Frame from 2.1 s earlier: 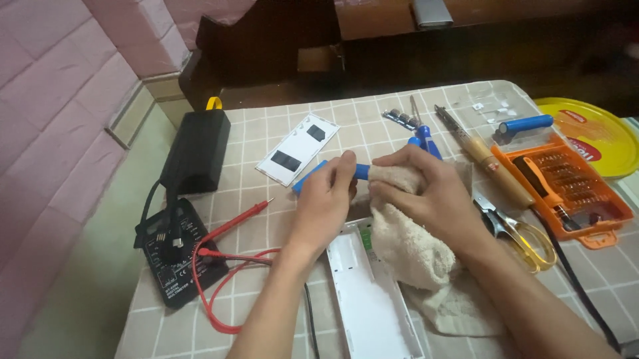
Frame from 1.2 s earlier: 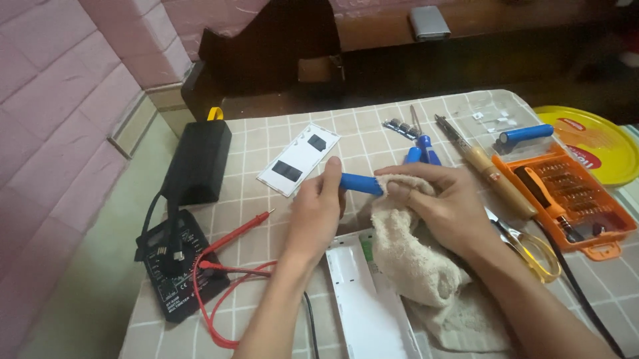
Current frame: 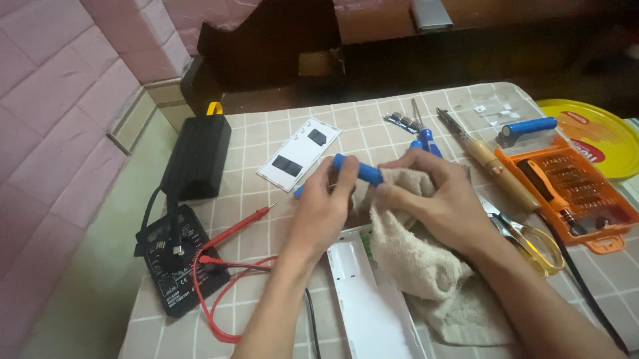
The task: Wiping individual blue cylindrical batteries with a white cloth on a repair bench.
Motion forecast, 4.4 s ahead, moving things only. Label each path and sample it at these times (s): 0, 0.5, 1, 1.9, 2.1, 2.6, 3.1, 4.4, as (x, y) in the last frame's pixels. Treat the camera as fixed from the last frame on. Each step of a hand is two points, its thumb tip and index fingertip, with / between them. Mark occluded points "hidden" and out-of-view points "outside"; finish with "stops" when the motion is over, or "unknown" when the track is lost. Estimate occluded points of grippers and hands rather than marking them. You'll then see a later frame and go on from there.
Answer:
left hand: (356, 156)/(360, 184) (374, 165)/(371, 194) (376, 176)/(355, 169) (378, 182)/(373, 168) (381, 188)/(371, 166) (356, 168)/(368, 166) (375, 186)/(372, 168) (369, 168)/(374, 192)
right hand: (375, 194)/(381, 173) (366, 207)/(370, 181) (369, 191)/(382, 167) (374, 189)/(372, 169) (371, 195)/(377, 167) (374, 184)/(373, 160) (374, 192)/(372, 165) (373, 189)/(374, 163)

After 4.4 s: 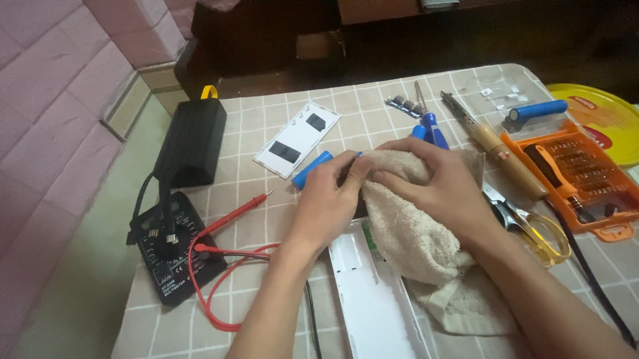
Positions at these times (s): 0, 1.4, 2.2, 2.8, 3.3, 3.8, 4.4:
blue cylindrical battery: (358, 155) (365, 161) (371, 164) (369, 160) (364, 162) stops
left hand: (369, 150)/(375, 176) (386, 167)/(381, 167) (380, 163)/(386, 164) (373, 155)/(387, 165) (366, 151)/(380, 174) (377, 155)/(376, 185) (376, 152)/(378, 177)
right hand: (373, 173)/(375, 146) (383, 172)/(372, 146) (378, 175)/(376, 157) (373, 177)/(376, 150) (373, 171)/(380, 162) (373, 182)/(374, 149) (378, 176)/(369, 148)

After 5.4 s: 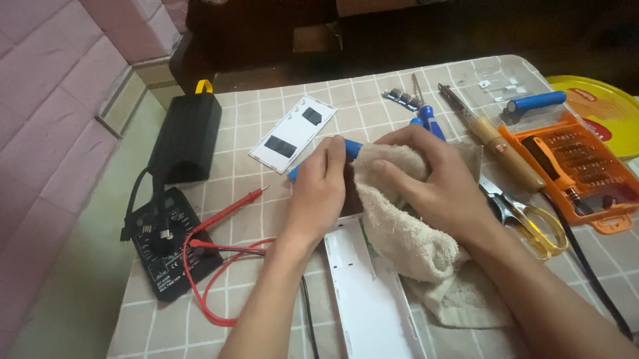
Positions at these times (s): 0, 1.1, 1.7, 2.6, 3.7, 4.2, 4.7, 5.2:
blue cylindrical battery: (352, 149) hidden (360, 153) (352, 140) (340, 150) stops
left hand: (335, 135)/(352, 149) (354, 142)/(367, 158) (349, 143)/(365, 165) (362, 145)/(363, 150) (359, 140)/(343, 173) (348, 137)/(349, 163) (343, 135)/(343, 168) (356, 137)/(352, 174)
right hand: (375, 166)/(376, 144) (367, 176)/(371, 145) (381, 170)/(376, 139) (369, 176)/(394, 161) (364, 184)/(382, 165) (376, 177)/(374, 159) (375, 169)/(377, 161) (376, 164)/(385, 167)

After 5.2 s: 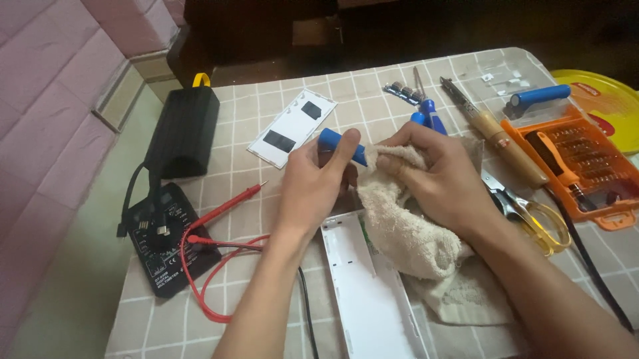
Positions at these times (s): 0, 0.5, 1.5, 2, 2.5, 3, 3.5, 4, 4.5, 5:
blue cylindrical battery: (342, 147) (350, 145) (346, 156) (349, 151) (337, 149) (340, 149) (345, 152) (352, 152) (359, 152) (361, 148)
left hand: (357, 131)/(353, 168) (363, 131)/(357, 163) (367, 141)/(370, 169) (368, 145)/(369, 151) (347, 143)/(363, 153) (354, 141)/(364, 156) (363, 143)/(376, 147) (352, 138)/(373, 148) (380, 155)/(373, 151) (352, 134)/(341, 174)
right hand: (377, 159)/(386, 162) (388, 155)/(380, 148) (366, 172)/(373, 151) (366, 166)/(383, 145) (361, 171)/(401, 153) (362, 167)/(399, 167) (367, 167)/(381, 157) (361, 169)/(374, 155) (382, 174)/(383, 152) (367, 164)/(377, 157)

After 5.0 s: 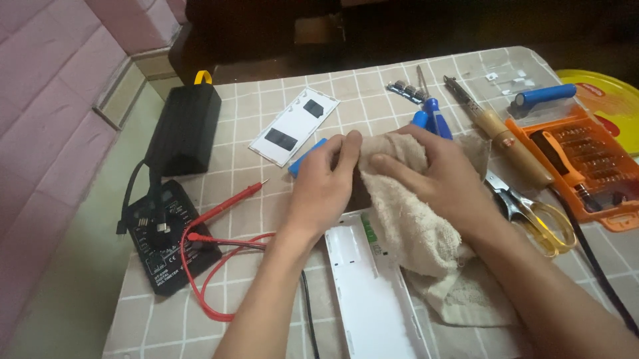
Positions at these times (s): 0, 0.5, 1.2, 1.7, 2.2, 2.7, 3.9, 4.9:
blue cylindrical battery: (366, 146) (368, 142) (344, 140) (341, 138) (343, 133) (349, 136) (344, 142) (350, 136)
left hand: (356, 131)/(345, 171) (360, 133)/(365, 154) (363, 135)/(339, 178) (358, 134)/(340, 175) (359, 130)/(347, 172) (369, 134)/(351, 177) (355, 133)/(341, 172) (366, 136)/(358, 177)
right hand: (371, 162)/(381, 155) (402, 131)/(393, 149) (366, 184)/(396, 170) (379, 171)/(390, 171) (373, 162)/(382, 169) (370, 161)/(382, 171) (378, 171)/(377, 161) (373, 157)/(378, 169)

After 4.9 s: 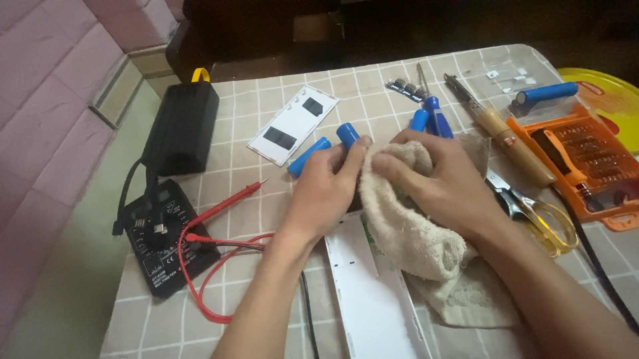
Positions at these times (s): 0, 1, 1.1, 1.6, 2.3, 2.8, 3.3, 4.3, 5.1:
blue cylindrical battery: (350, 138) (368, 152) (366, 147) (357, 142) (355, 150) (359, 147) (359, 151) (349, 144) (356, 146)
left hand: (367, 137)/(358, 180) (363, 130)/(346, 174) (355, 127)/(348, 168) (374, 138)/(357, 177) (372, 141)/(365, 185) (374, 141)/(374, 181) (378, 143)/(354, 182) (363, 135)/(356, 170) (346, 127)/(346, 165)
right hand: (374, 160)/(379, 171) (381, 155)/(371, 153) (380, 158)/(369, 139) (381, 173)/(380, 167) (378, 165)/(375, 144) (375, 165)/(381, 152) (376, 168)/(379, 146) (376, 164)/(381, 146) (376, 182)/(373, 142)

